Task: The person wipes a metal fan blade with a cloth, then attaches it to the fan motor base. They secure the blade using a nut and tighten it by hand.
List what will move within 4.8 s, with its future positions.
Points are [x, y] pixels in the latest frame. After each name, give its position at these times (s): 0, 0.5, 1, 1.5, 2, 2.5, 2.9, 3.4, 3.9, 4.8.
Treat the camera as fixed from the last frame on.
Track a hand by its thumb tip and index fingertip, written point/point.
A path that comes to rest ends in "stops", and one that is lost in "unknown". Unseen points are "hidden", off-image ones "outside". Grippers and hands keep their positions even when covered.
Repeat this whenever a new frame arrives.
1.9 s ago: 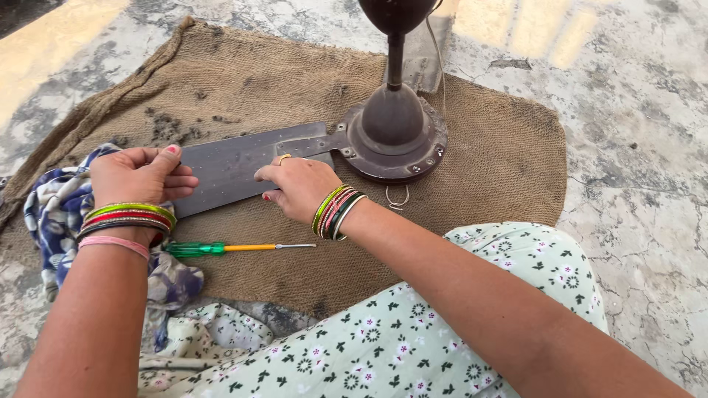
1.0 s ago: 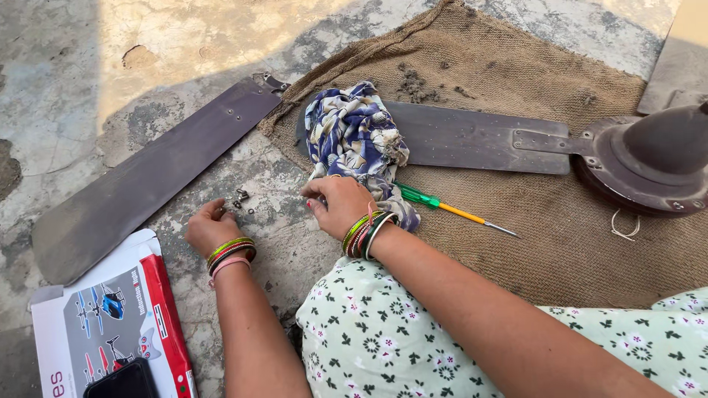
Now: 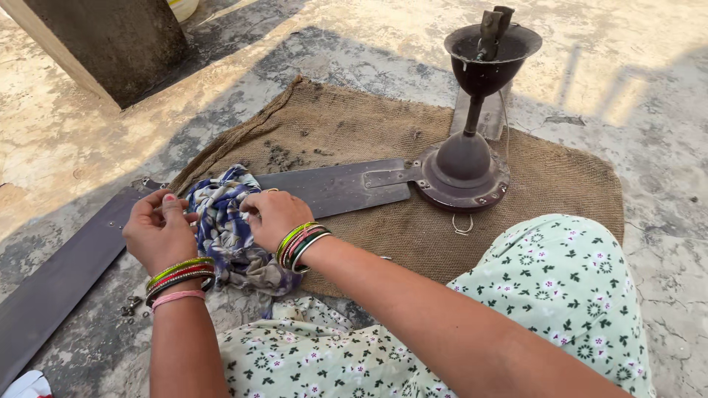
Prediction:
dusty metal fan blade: [315, 190] [315, 190] [315, 172] [305, 155] [306, 140] [314, 140] [310, 141] [310, 140] [310, 133] [306, 144]
blue and white floral cloth: [230, 230] [230, 230] [230, 230] [230, 230] [210, 138] [173, 118] [112, 184] [235, 216] [248, 208] [315, 183]
left hand: [170, 193]/[171, 192] [345, 186]/[344, 193] [318, 187]/[319, 196] [293, 154]/[296, 160] [219, 124]/[168, 114] [135, 107]/[128, 103] [48, 163]/[46, 167] [234, 174]/[211, 180] [272, 162]/[261, 173] [379, 136]/[369, 115]
right hand: [250, 216]/[245, 210] [395, 185]/[393, 174] [391, 181]/[390, 159] [403, 148]/[396, 139] [392, 145]/[400, 142] [394, 150]/[408, 151] [394, 152]/[407, 149] [388, 142]/[400, 146] [393, 128]/[398, 115] [412, 114]/[401, 118]

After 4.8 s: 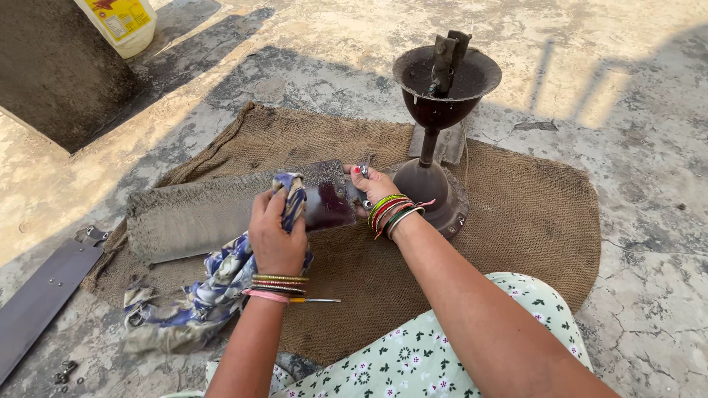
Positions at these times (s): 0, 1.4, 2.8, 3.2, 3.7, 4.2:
dusty metal fan blade: [238, 212] [238, 222] [232, 224] [234, 226] [235, 225] [249, 225]
blue and white floral cloth: [230, 271] [255, 283] [229, 290] [222, 295] [243, 285] [215, 300]
left hand: [300, 211]/[287, 189] [352, 238]/[356, 220] [287, 233]/[285, 222] [267, 213]/[265, 204] [322, 199]/[325, 181] [240, 213]/[240, 204]
right hand: [353, 169]/[344, 172] [345, 187]/[349, 193] [340, 202]/[346, 202] [341, 202]/[347, 203] [347, 208]/[349, 200] [347, 211]/[349, 202]

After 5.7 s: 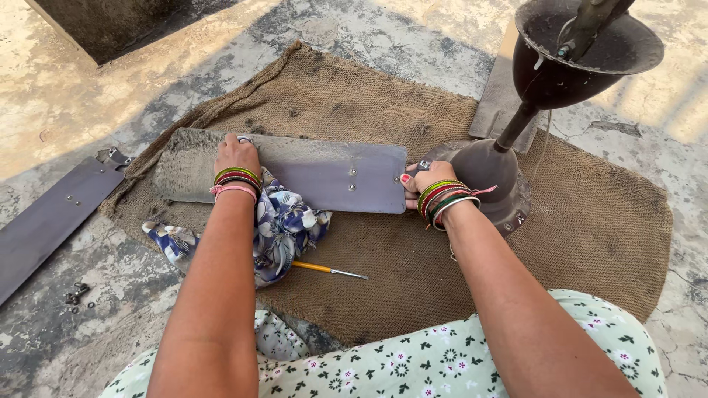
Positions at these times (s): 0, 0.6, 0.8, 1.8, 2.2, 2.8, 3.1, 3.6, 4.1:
dusty metal fan blade: [282, 172] [278, 169] [281, 168] [339, 187] [351, 206] [351, 206] [351, 206] [355, 201] [364, 208]
blue and white floral cloth: [268, 227] [264, 233] [261, 233] [283, 237] [286, 248] [263, 241] [269, 238] [279, 240] [229, 227]
left hand: [247, 148]/[243, 145] [253, 173]/[253, 151] [243, 178]/[240, 159] [278, 200]/[285, 188] [285, 210]/[290, 196] [330, 179]/[335, 166] [340, 185]/[355, 173] [274, 177]/[272, 171] [155, 171]/[163, 157]
right hand: [403, 178]/[407, 169] [402, 176]/[406, 171] [401, 174]/[406, 170] [484, 198]/[494, 196] [468, 199]/[526, 146] [372, 260]/[393, 170] [377, 257]/[394, 174] [377, 253]/[394, 165] [385, 259]/[398, 170]

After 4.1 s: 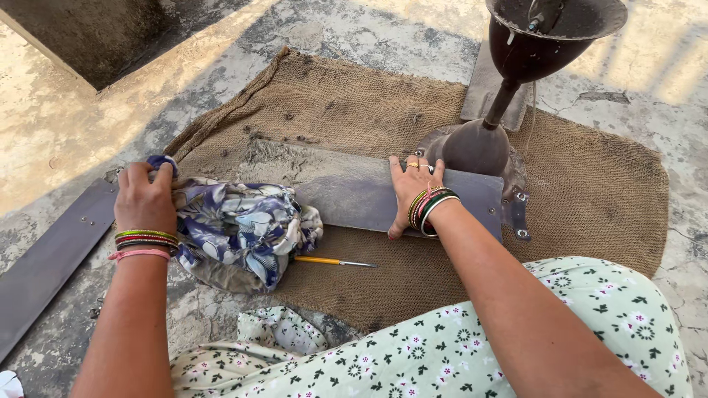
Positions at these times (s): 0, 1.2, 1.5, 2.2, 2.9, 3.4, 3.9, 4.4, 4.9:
blue and white floral cloth: [238, 230] [210, 280] [191, 262] [187, 238] [243, 234] [225, 234] [164, 252] [225, 231] [163, 242]
left hand: [161, 184]/[167, 169] [201, 239]/[198, 224] [248, 192]/[243, 187] [242, 201]/[250, 199] [341, 229]/[353, 230] [297, 221]/[300, 223] [205, 214]/[208, 215] [330, 205]/[331, 192] [213, 198]/[212, 198]
right hand: [394, 242]/[396, 154] [391, 242]/[394, 153] [380, 243]/[382, 153] [373, 240]/[373, 156] [378, 236]/[374, 157] [377, 237]/[372, 157] [382, 244]/[370, 158] stops

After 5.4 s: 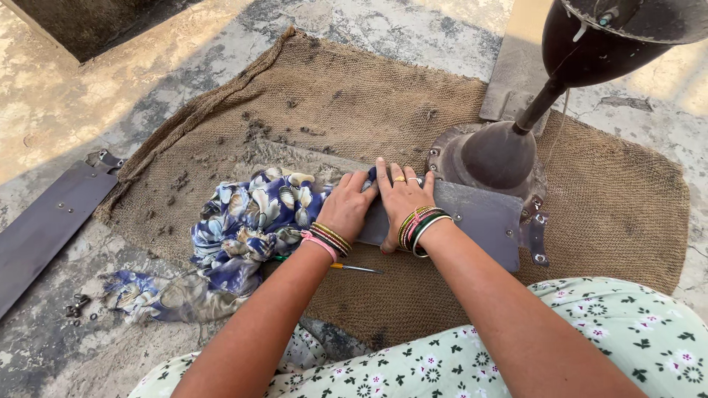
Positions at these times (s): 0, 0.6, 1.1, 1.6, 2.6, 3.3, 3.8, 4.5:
blue and white floral cloth: [249, 232] [164, 238] [200, 226] [167, 232] [185, 218] [184, 221] [210, 228] [204, 219]
left hand: [367, 200]/[378, 182] [230, 176]/[228, 174] [293, 171]/[302, 156] [238, 167]/[230, 162] [268, 163]/[272, 144] [264, 180]/[264, 159] [299, 190]/[306, 166] [296, 178]/[303, 157]

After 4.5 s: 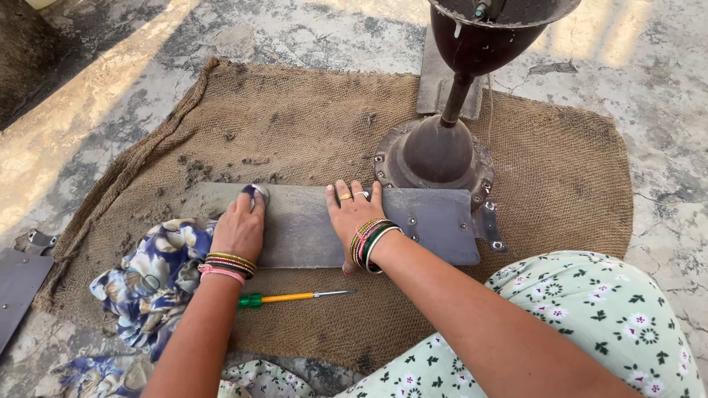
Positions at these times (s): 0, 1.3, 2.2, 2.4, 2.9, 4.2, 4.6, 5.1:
blue and white floral cloth: [157, 279] [114, 298] [158, 301] [135, 301] [104, 325] [115, 320] [110, 316] [138, 290]
left hand: [247, 213]/[251, 190] [175, 216]/[166, 216] [261, 266]/[255, 240] [221, 260]/[212, 250] [164, 248]/[154, 250] [200, 228]/[205, 208] [182, 236]/[185, 220] [219, 212]/[227, 193]

